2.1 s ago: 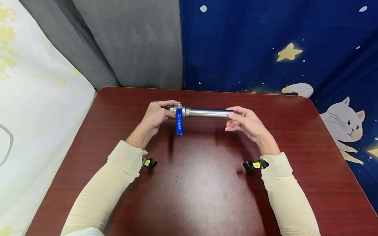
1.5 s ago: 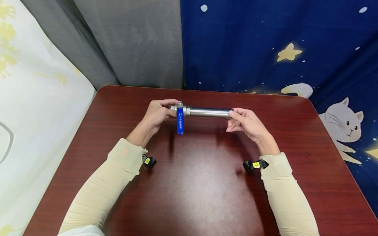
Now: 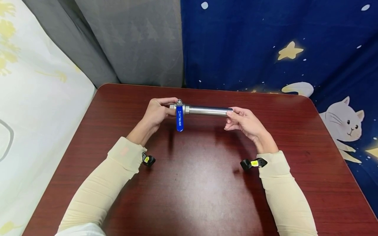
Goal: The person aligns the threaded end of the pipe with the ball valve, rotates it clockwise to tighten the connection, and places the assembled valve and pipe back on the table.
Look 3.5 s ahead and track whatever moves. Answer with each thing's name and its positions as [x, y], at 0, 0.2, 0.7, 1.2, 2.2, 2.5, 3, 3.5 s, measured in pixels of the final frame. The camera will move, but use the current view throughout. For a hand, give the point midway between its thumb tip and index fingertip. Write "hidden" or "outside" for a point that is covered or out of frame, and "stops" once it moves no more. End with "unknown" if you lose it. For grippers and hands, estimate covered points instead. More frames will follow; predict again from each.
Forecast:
right hand: [223, 113] [224, 114] [222, 116] [222, 116] [221, 114] [221, 115] [218, 114] [215, 113]

